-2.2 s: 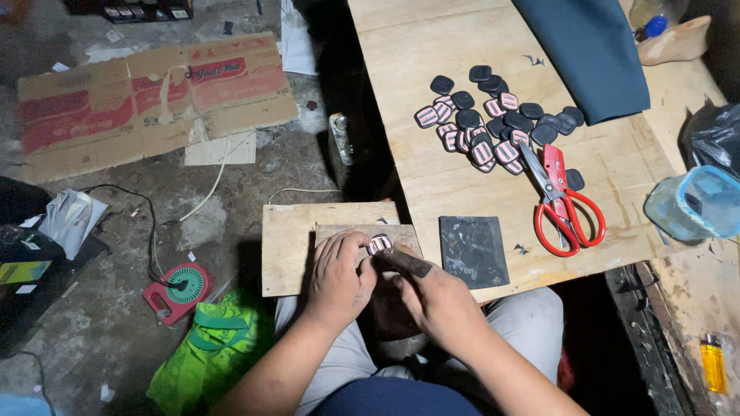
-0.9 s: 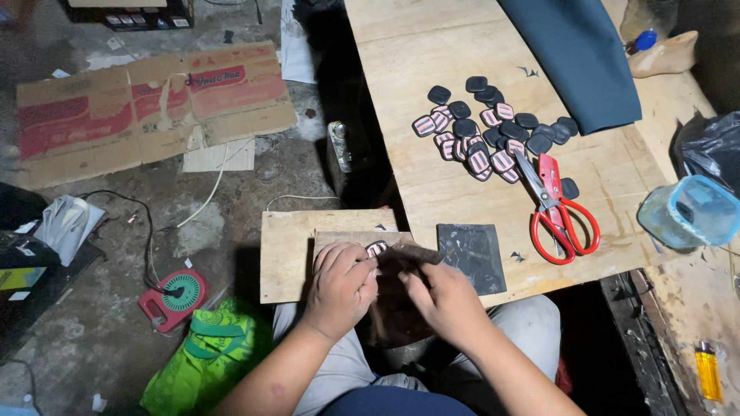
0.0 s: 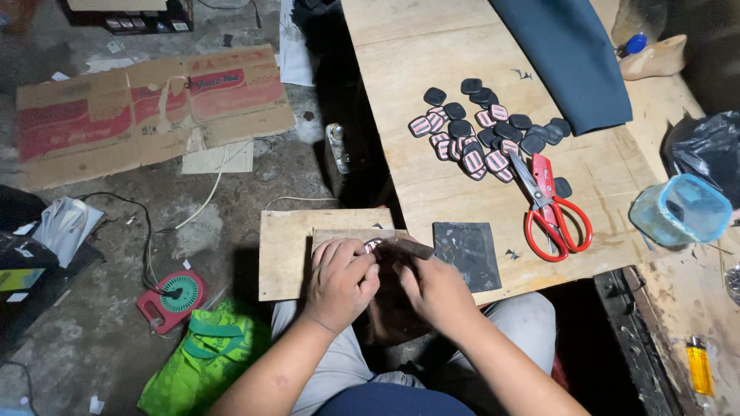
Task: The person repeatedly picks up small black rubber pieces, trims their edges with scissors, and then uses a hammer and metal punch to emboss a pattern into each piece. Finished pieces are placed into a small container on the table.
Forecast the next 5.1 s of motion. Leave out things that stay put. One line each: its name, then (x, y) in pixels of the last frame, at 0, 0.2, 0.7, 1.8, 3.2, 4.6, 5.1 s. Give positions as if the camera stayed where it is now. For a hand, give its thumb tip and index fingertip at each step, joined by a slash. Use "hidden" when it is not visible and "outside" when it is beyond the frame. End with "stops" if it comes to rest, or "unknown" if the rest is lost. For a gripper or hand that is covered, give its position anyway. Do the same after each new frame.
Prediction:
hammer with wooden handle: (407, 251) (423, 248) (410, 247) (486, 242) (497, 257) stops
red-handled scissors: (545, 207) (545, 207) (545, 207) (545, 207) (545, 207) (481, 326) (452, 325)
black rubber piece with pink striped buckle: hidden hidden hidden hidden (461, 154) (391, 248) (388, 249)
left hand: (374, 269)/(372, 259) (373, 270)/(371, 261) (371, 267)/(357, 236) (387, 255)/(386, 236) (377, 234)/(364, 233) (384, 247)/(382, 237) (377, 244)/(379, 236)
right hand: (402, 268)/(402, 243) (407, 265)/(409, 234) (397, 264)/(403, 254) (451, 261)/(449, 256) (464, 162)/(472, 149) (462, 322)/(459, 303) (456, 333)/(420, 331)

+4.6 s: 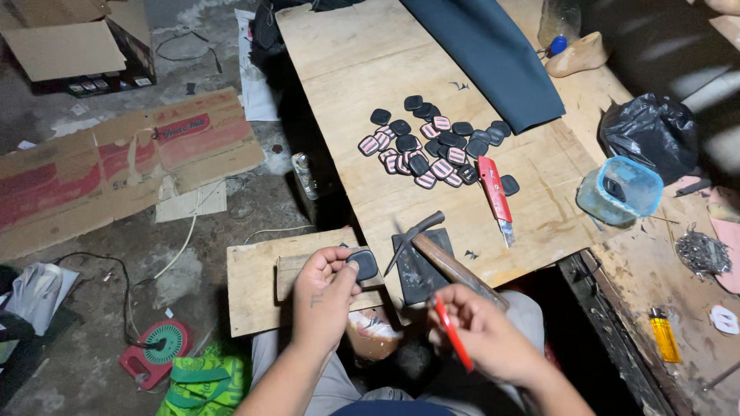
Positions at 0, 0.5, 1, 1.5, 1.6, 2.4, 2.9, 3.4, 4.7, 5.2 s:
red-handled scissors: (449, 327) (419, 330) (421, 333) (414, 335) (414, 335) (415, 336) (421, 331) (418, 337) (419, 331) (410, 334)
left hand: (354, 265)/(352, 255) (347, 263)/(349, 255) (346, 266)/(354, 258) (346, 270)/(353, 261) (346, 270)/(353, 261) (345, 261)/(349, 269) (346, 266)/(356, 272) (347, 264)/(359, 273) (351, 269)/(357, 278) (346, 270)/(353, 278)
right hand: (438, 327)/(434, 308) (431, 337)/(401, 342) (420, 343)/(409, 350) (413, 348)/(413, 354) (414, 349)/(413, 354) (422, 342)/(403, 354) (435, 337)/(414, 352) (420, 349)/(412, 354) (431, 339)/(414, 355) (415, 347)/(406, 358)

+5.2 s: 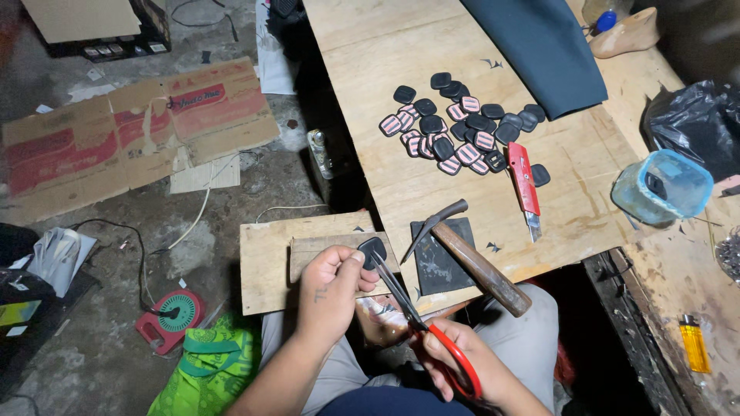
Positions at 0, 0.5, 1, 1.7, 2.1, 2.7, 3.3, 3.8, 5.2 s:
right hand: (426, 337)/(416, 347) (414, 344)/(410, 346) (419, 343)/(411, 345) (423, 343)/(414, 346) (434, 338)/(417, 353) (422, 346)/(421, 351) (424, 344)/(408, 348) (436, 344)/(434, 345) (416, 353)/(430, 355)

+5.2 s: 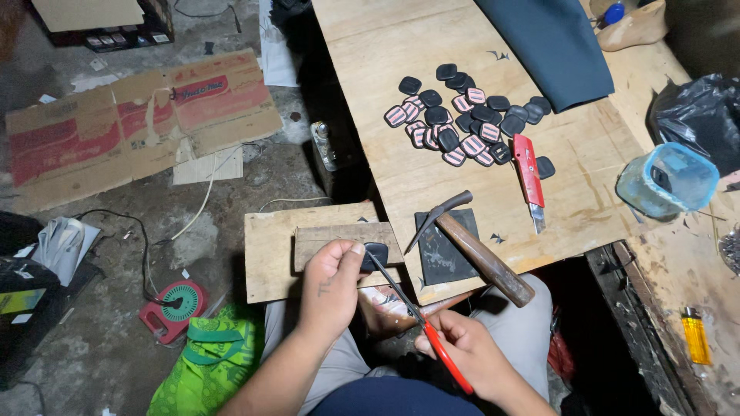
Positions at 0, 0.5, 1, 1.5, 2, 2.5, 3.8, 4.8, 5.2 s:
hammer with wooden handle: (469, 244) (469, 244) (469, 244) (469, 244) (462, 233) (429, 313) (450, 303) (424, 350) (440, 351)
red-handled scissors: (425, 324) (500, 202) stops
black rubber piece with pink striped buckle: (373, 257) (373, 257) (395, 276) (396, 282) (384, 271) (383, 264) (396, 280) (394, 286) (400, 309)
left hand: (359, 245)/(372, 254) (372, 267)/(371, 244) (400, 287)/(401, 273) (395, 294)/(402, 276) (377, 272)/(379, 268) (374, 269)/(373, 260) (391, 294)/(389, 289) (386, 296)/(385, 292) (386, 303)/(387, 301)
right hand: (418, 344)/(432, 346) (502, 222)/(521, 208) (415, 278)/(410, 264) (408, 288)/(404, 271) (463, 250)/(476, 230) (418, 319)/(412, 290) (411, 292)/(414, 273) (397, 341)/(405, 327) (406, 345)/(429, 341)

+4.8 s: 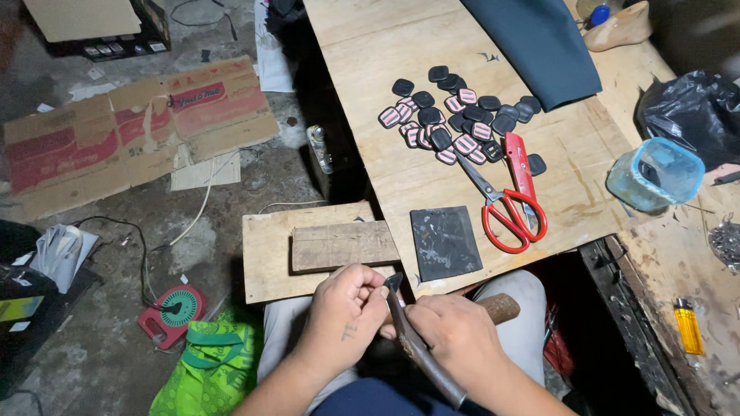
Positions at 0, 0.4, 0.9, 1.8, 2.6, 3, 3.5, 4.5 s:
hammer with wooden handle: (422, 344) (437, 345) (426, 277) (386, 247) (379, 237) (371, 253) (421, 255) (423, 313)
black rubber piece with pink striped buckle: (392, 283) (398, 306) (352, 248) (356, 249) (353, 252) (353, 245) (349, 242) (390, 283)
left hand: (384, 293)/(383, 290) (384, 301)/(385, 299) (340, 264)/(338, 256) (358, 263)/(347, 238) (360, 267)/(341, 236) (357, 266)/(336, 227) (337, 243)/(343, 238) (375, 285)/(389, 272)
right hand: (396, 336)/(403, 323) (404, 341)/(426, 336) (426, 288)/(435, 262) (395, 270)/(382, 232) (384, 265)/(385, 249) (371, 275)/(370, 252) (430, 287)/(440, 256) (416, 330)/(410, 318)

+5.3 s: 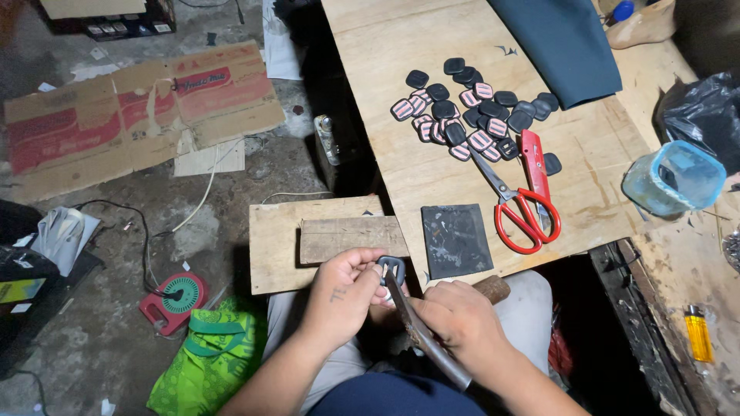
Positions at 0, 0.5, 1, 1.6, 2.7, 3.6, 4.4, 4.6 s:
hammer with wooden handle: (421, 330) (427, 315) (438, 257) (397, 244) (445, 262) (427, 300) stops
black rubber piece with pink striped buckle: (390, 270) (403, 282) (373, 254) (372, 257) (369, 250) (379, 275) (385, 276) (387, 277)
left hand: (377, 269)/(388, 254) (382, 282)/(400, 274) (360, 272)/(367, 260) (370, 275)/(371, 265) (361, 257)/(361, 250) (379, 281)/(384, 276) (372, 275)/(381, 266) (373, 275)/(383, 267)
right hand: (416, 330)/(406, 304) (412, 323)/(406, 313) (429, 284)/(439, 268) (395, 263)/(393, 232) (456, 286)/(458, 254) (417, 312)/(417, 284) (409, 310)/(411, 290) (409, 310)/(406, 293)

